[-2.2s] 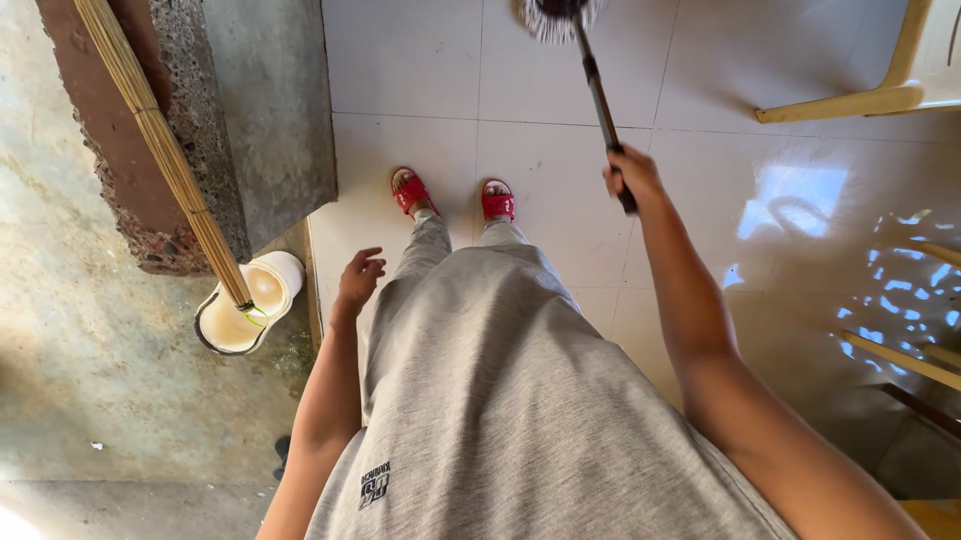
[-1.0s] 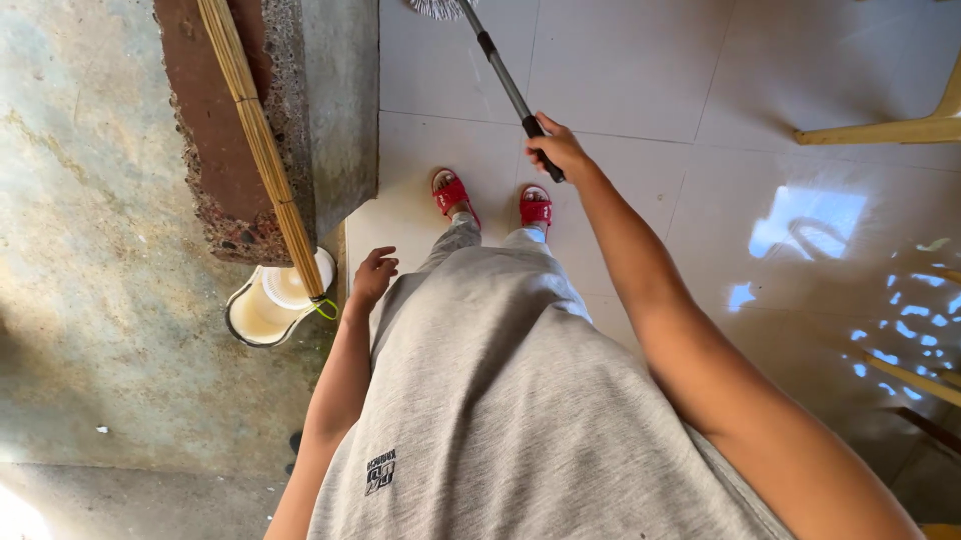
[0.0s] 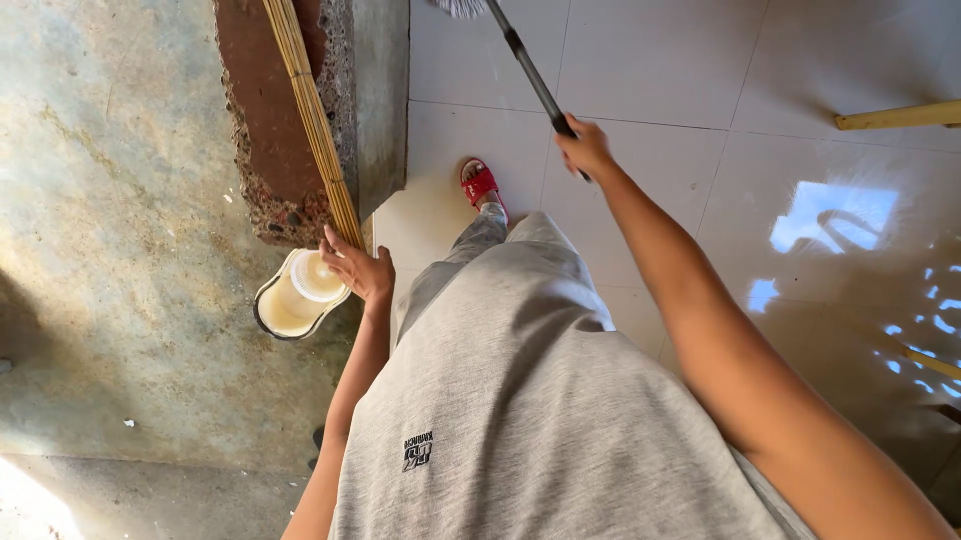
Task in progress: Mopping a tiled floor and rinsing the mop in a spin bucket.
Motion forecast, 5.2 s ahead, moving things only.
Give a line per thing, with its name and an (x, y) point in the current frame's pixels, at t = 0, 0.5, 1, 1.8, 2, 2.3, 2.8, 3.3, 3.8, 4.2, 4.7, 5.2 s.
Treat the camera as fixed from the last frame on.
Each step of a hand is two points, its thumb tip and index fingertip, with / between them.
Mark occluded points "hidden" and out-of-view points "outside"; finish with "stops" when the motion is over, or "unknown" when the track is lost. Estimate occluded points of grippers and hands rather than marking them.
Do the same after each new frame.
spin mop with round white head: (512, 40) (484, 157) (464, 208) (470, 145) (477, 262) (481, 313) (470, 103) (455, 123) (452, 311) (453, 187) (478, 201) (501, 260)
left hand: (379, 251)/(322, 223) (408, 275)/(395, 258) (455, 296)/(443, 281) (456, 245)/(445, 223) (464, 367)/(455, 343) (463, 421)/(455, 397) (449, 200)/(439, 181) (434, 225)/(426, 206) (446, 420)/(435, 400) (444, 277)/(435, 257) (473, 291)/(462, 271) (484, 354)/(475, 332)
right hand: (557, 138)/(561, 115) (494, 265)/(509, 223) (545, 330)/(538, 311) (660, 354)/(655, 346) (680, 360)/(675, 355) (679, 329)/(674, 318) (663, 330)/(658, 321) (667, 350)/(663, 338) (670, 337)/(664, 325) (668, 338)/(664, 325) (678, 366)/(672, 354) (675, 351)/(669, 339)

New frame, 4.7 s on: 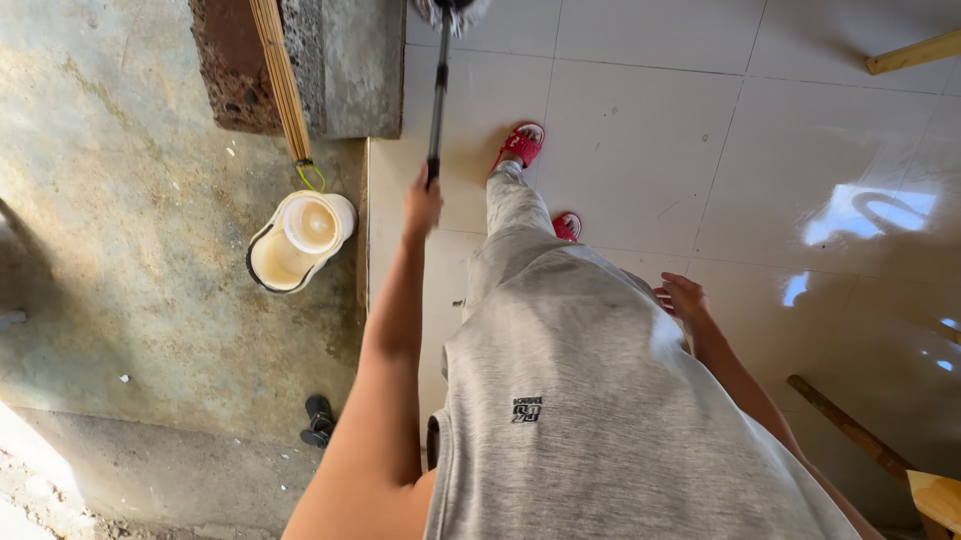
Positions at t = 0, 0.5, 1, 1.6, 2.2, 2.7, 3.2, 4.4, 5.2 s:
spin mop with round white head: (441, 77) (462, 138) outside (527, 162) (608, 96) (637, 173) (628, 195) (619, 136) outside
left hand: (437, 182)/(427, 163) (443, 244)/(436, 224) (469, 16)/(466, 14) (482, 261)/(477, 242) (575, 173)/(576, 189) (491, 278)/(495, 271) (411, 308)/(414, 303) (426, 270)/(427, 260) (416, 331)/(416, 323)
right hand: (668, 284)/(662, 275) (665, 270)/(659, 261) (665, 265)/(663, 253) (688, 274)/(683, 263) (591, 181)/(580, 184) (652, 277)/(655, 256) (643, 284)/(642, 276) (667, 236)/(676, 203) (626, 92)/(630, 75)

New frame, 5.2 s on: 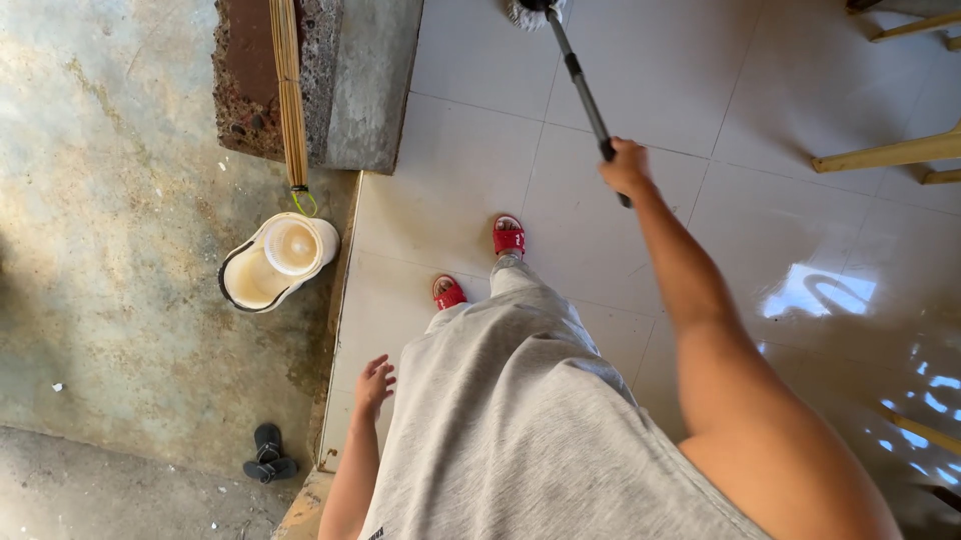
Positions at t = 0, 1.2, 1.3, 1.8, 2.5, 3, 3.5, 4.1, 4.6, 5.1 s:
spin mop with round white head: (572, 64) (558, 100) (558, 103) (557, 103) (561, 106) (556, 131) (522, 118) (461, 199) (435, 213) (426, 228)
left hand: (387, 364)/(387, 355) (400, 349)/(402, 342) (396, 342)/(398, 334) (397, 340)/(398, 331) (401, 342)/(402, 333) (403, 349)/(403, 341) (401, 349)/(402, 339) (377, 372)/(379, 363) (363, 397)/(367, 388) (355, 404)/(358, 394)
right hand: (603, 165)/(607, 152) (608, 185)/(600, 152) (607, 187)/(600, 159) (603, 182)/(599, 161) (602, 181)/(599, 159) (599, 202)/(591, 170) (546, 207)/(549, 181) (506, 275)/(515, 242) (468, 282)/(473, 265) (458, 294)/(463, 290)

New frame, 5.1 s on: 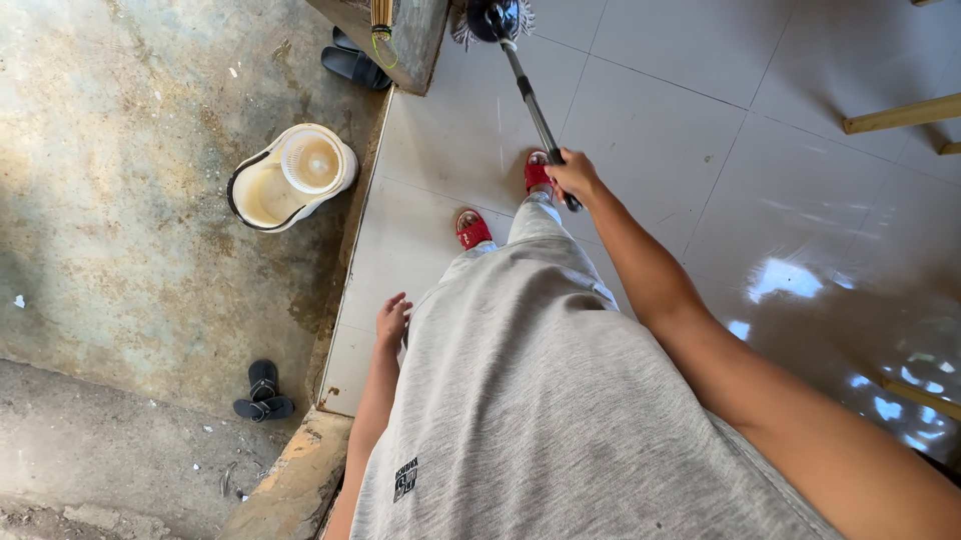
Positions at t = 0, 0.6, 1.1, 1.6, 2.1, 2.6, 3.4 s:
spin mop with round white head: (524, 87) (525, 118) outside outside outside outside (669, 106)
left hand: (403, 302)/(404, 295) (412, 290)/(414, 284) (432, 229)/(431, 223) (455, 193)/(451, 189) (464, 181)/(460, 178) (451, 164)/(451, 159) (377, 226)/(380, 221)
right hand: (547, 168)/(551, 166) (559, 181)/(562, 181) (580, 25)/(585, 36) outside outside outside (622, 178)/(633, 185)

